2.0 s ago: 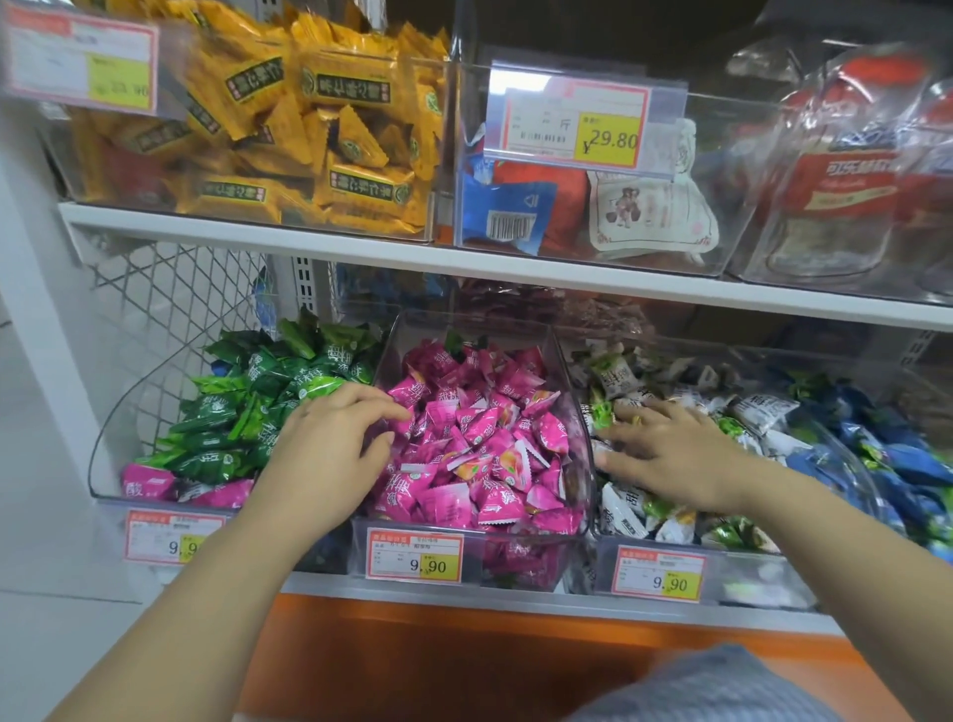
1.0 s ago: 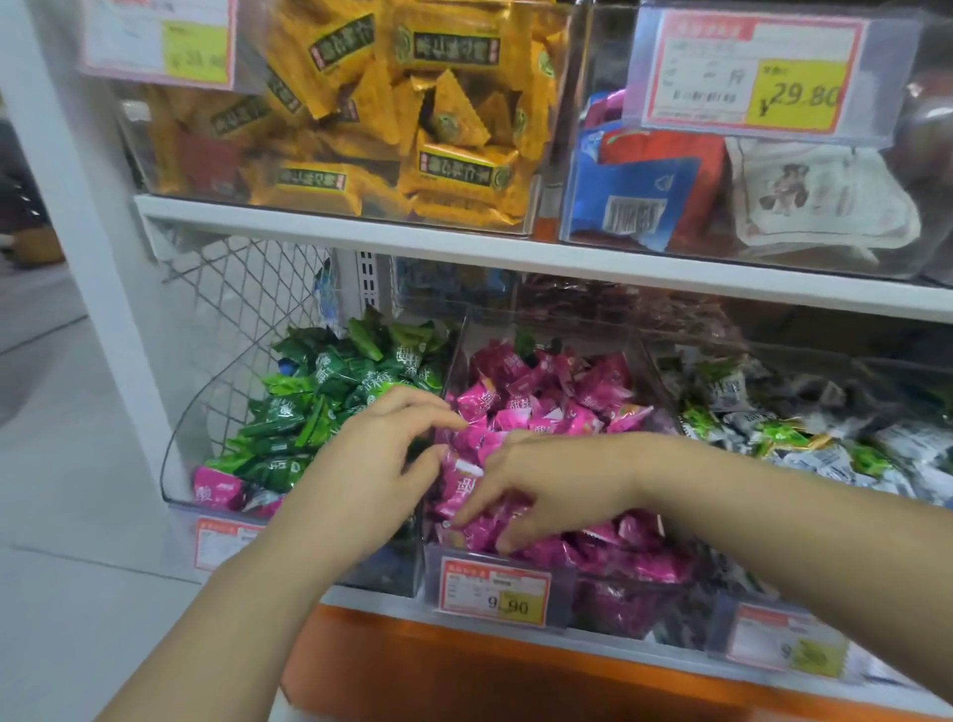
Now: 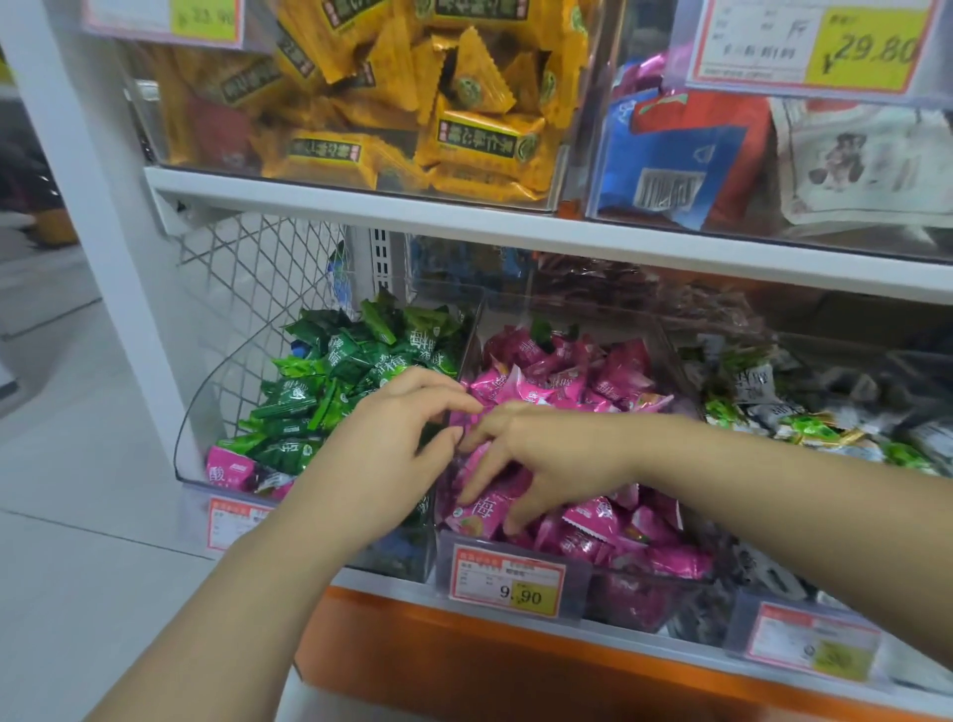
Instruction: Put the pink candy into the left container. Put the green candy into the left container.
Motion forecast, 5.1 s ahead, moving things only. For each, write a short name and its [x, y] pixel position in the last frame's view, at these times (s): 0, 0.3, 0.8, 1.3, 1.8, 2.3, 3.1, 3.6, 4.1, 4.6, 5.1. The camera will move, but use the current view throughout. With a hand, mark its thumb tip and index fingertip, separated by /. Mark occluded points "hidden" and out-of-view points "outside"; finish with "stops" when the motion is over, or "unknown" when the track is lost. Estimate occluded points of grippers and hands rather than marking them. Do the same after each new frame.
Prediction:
green wrapped candy: hidden hidden hidden hidden hidden hidden hidden [639, 557] [617, 550] [644, 450] [545, 452]
left hand: [460, 424]/[488, 406] [459, 422]/[489, 405] [462, 414]/[490, 396] [675, 514]/[689, 490] [605, 559]/[640, 547] [538, 521]/[563, 506] [603, 540]/[652, 565] [573, 445]/[598, 418] [609, 521]/[607, 503] [575, 417]/[581, 434] [490, 416]/[496, 429]
right hand: [490, 525]/[444, 492] [488, 515]/[461, 503] [512, 450]/[485, 420] [695, 485]/[676, 455] [707, 497]/[683, 461] [706, 498]/[681, 463] [705, 496]/[683, 466] [705, 496]/[684, 464] [705, 498]/[684, 465] [702, 474]/[675, 451] [584, 621]/[553, 552]

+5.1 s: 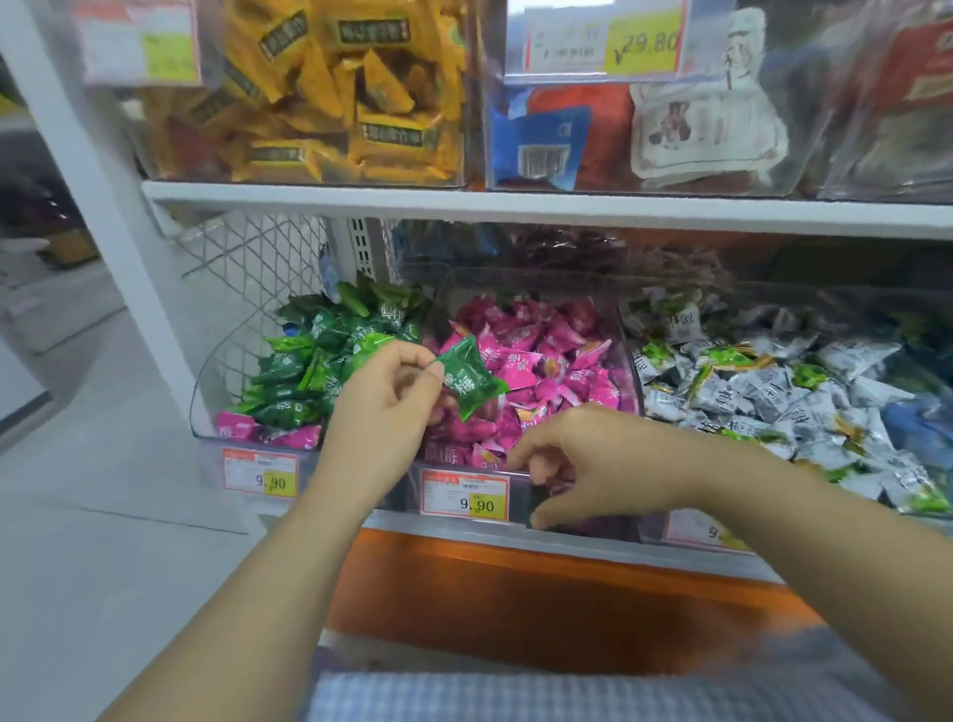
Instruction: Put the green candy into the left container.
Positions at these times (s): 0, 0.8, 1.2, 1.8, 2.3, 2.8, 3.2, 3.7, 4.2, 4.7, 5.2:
green wrapped candy: [469, 377] [395, 372] [393, 368] [330, 344] [268, 353] hidden hidden hidden hidden hidden hidden
green wrapped candy: [536, 502] [549, 508] [546, 509] [544, 508] [495, 386] hidden hidden hidden hidden hidden hidden
left hand: [438, 361]/[439, 368] [381, 354]/[382, 361] [382, 350]/[384, 356] [318, 328]/[317, 334] [230, 326]/[236, 324] [294, 353]/[292, 329] [292, 353]/[281, 317] [420, 395]/[434, 370] stops
right hand: [519, 513]/[498, 467] [531, 550]/[547, 514] [536, 547]/[525, 515] [532, 548]/[542, 510] [479, 396]/[467, 388] [359, 348]/[339, 326] [448, 334]/[421, 341] [439, 524]/[436, 495] [481, 476]/[445, 417] [416, 530]/[435, 478] [484, 504]/[504, 471]

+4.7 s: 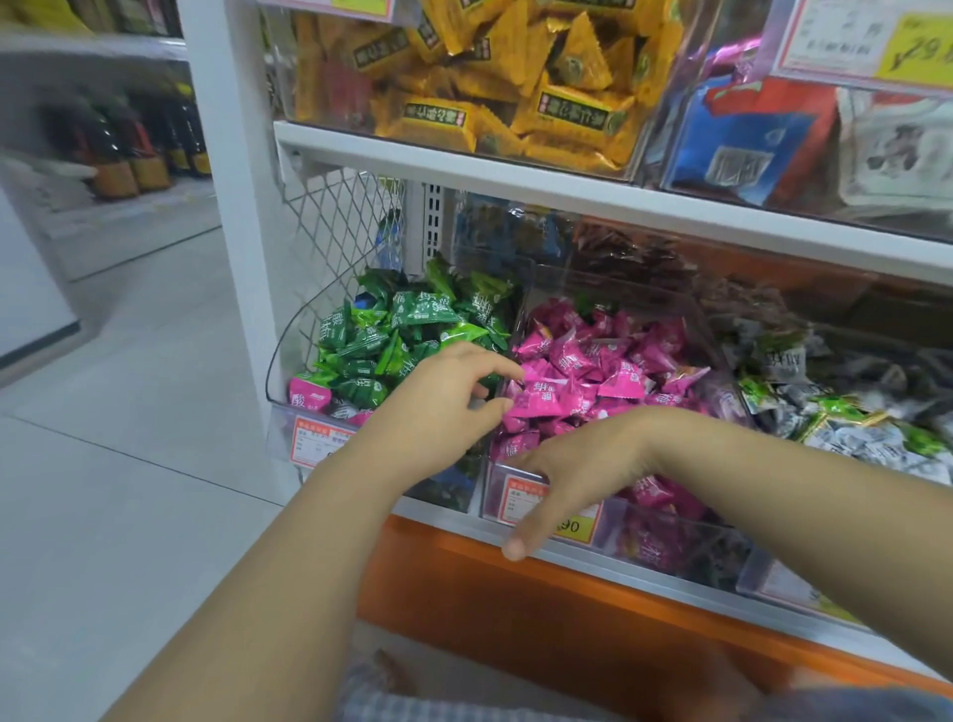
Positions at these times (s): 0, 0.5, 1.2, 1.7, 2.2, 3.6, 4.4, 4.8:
left hand: [514, 399]/[531, 372] [513, 400]/[532, 374] [599, 411]/[623, 400] [564, 454]/[581, 450] [534, 443]/[544, 465] [630, 445]/[660, 415] [678, 362]/[668, 347] [652, 394]/[655, 380]
right hand: [505, 541]/[505, 483] [597, 528]/[587, 489] [658, 426]/[639, 406] [691, 442]/[675, 421] [714, 426]/[698, 405] [734, 392]/[724, 360] [712, 375]/[697, 351] [714, 374]/[697, 351]

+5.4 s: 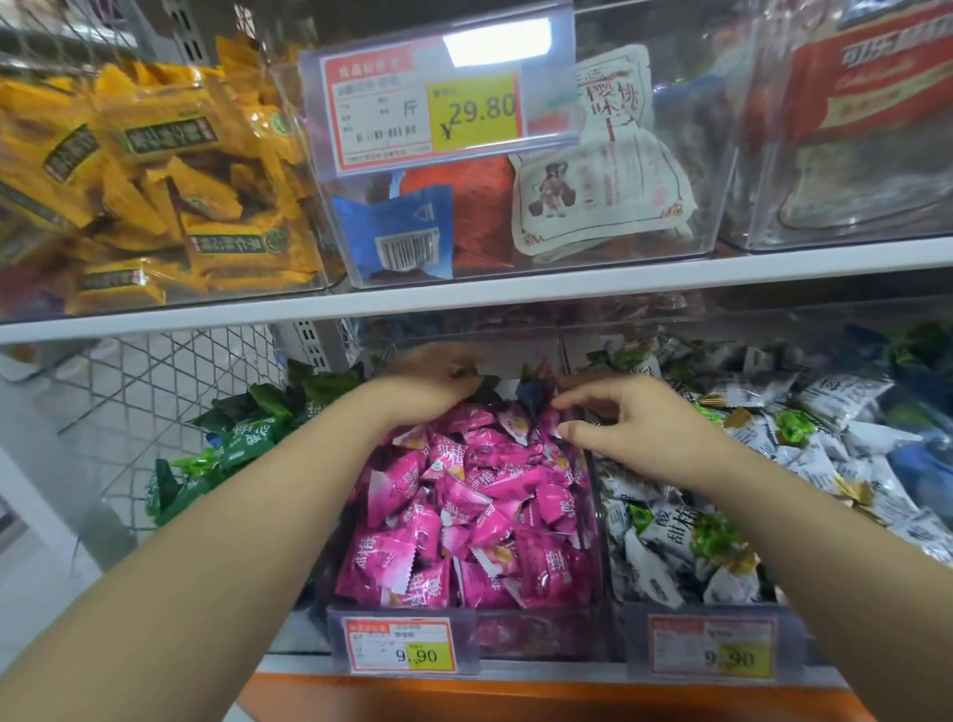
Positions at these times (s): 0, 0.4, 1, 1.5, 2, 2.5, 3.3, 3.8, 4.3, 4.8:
dark green wrapped candy: [482, 387] [483, 385] [419, 380] hidden hidden hidden hidden hidden hidden hidden
blue and green candy packet: [529, 395] [529, 395] [529, 395] [529, 395] [529, 395] [526, 377] [516, 369] [643, 368] [679, 371] [946, 489]
blue candy packet: hidden hidden [532, 395] [532, 395] [532, 395] [532, 395] [532, 395] [532, 395] [515, 375] [652, 411]
left hand: [483, 375]/[495, 353] [489, 396]/[492, 370] [428, 389]/[438, 348] [287, 446]/[296, 401] [321, 399]/[319, 355] [516, 369]/[523, 354] [503, 354]/[505, 350] [517, 359]/[516, 350] [507, 365]/[517, 336] [663, 428]/[676, 387]
right hand: [555, 424]/[544, 401] [552, 423]/[541, 402] [562, 419]/[542, 409] [564, 418]/[542, 412] [560, 418]/[540, 415] [550, 422]/[544, 416] [549, 421]/[553, 363] [632, 362]/[624, 330] [645, 374]/[641, 350] [723, 448]/[686, 404]

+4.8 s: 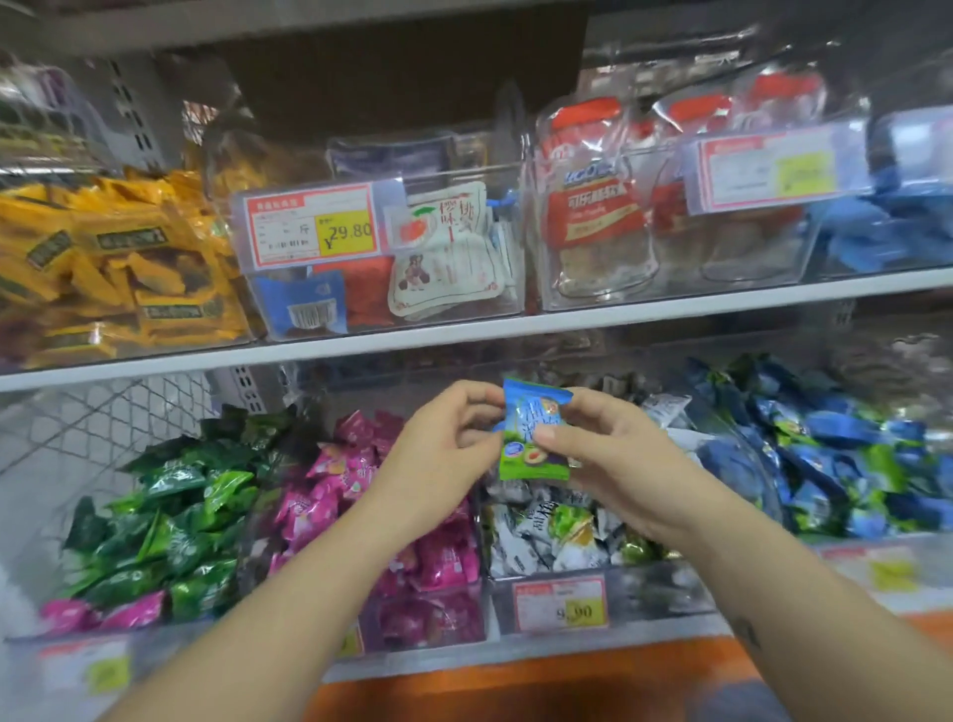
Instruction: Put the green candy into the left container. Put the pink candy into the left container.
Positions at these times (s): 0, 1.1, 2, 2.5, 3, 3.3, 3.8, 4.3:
left hand: [514, 437]/[517, 405] [729, 471]/[753, 446] [266, 488]/[283, 460] stops
right hand: [534, 443]/[520, 417] [790, 419]/[769, 393] [412, 411]/[403, 406] [336, 481]/[333, 470] [432, 421]/[413, 430] [336, 438]/[330, 427] [344, 511]/[364, 480] [348, 449]/[350, 443]

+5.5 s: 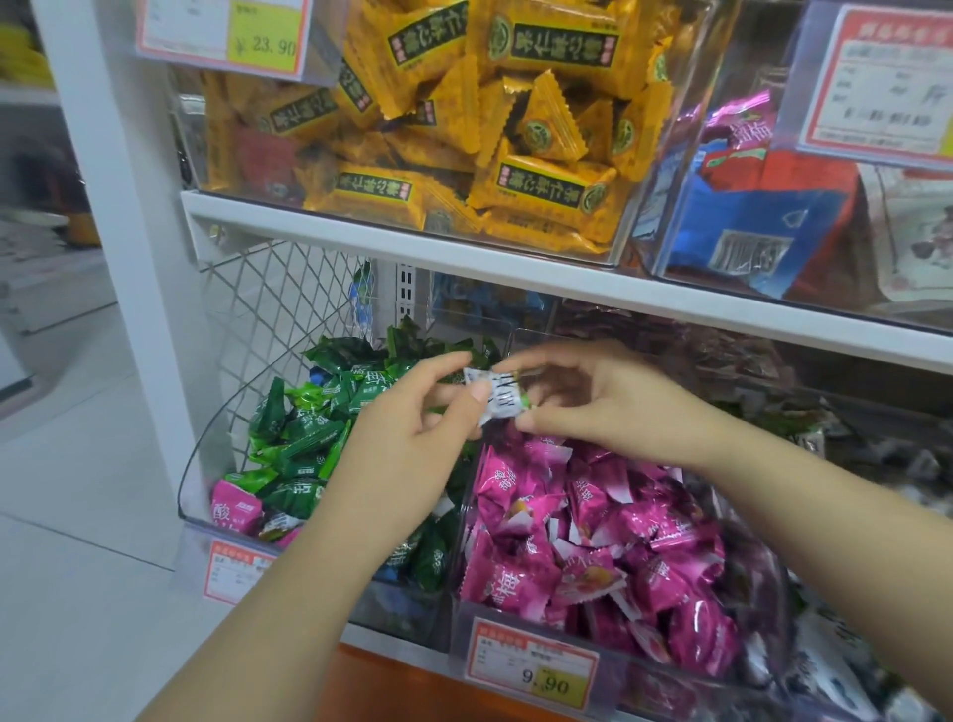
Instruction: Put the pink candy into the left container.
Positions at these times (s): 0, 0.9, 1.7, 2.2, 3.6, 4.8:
white and green wrapped candy: [497, 395] [432, 380] [850, 467] [818, 510] hidden hidden
white and green wrapped candy: hidden [545, 403] outside [893, 517] hidden hidden
left hand: [486, 385]/[487, 346] [440, 371]/[435, 342] [859, 478]/[866, 443] [802, 501]/[820, 475] [497, 446]/[514, 424] [494, 450]/[506, 421]
right hand: [508, 423]/[487, 373] [536, 393]/[535, 401] outside [917, 515]/[887, 486] [601, 444]/[603, 421] [574, 498]/[564, 469]

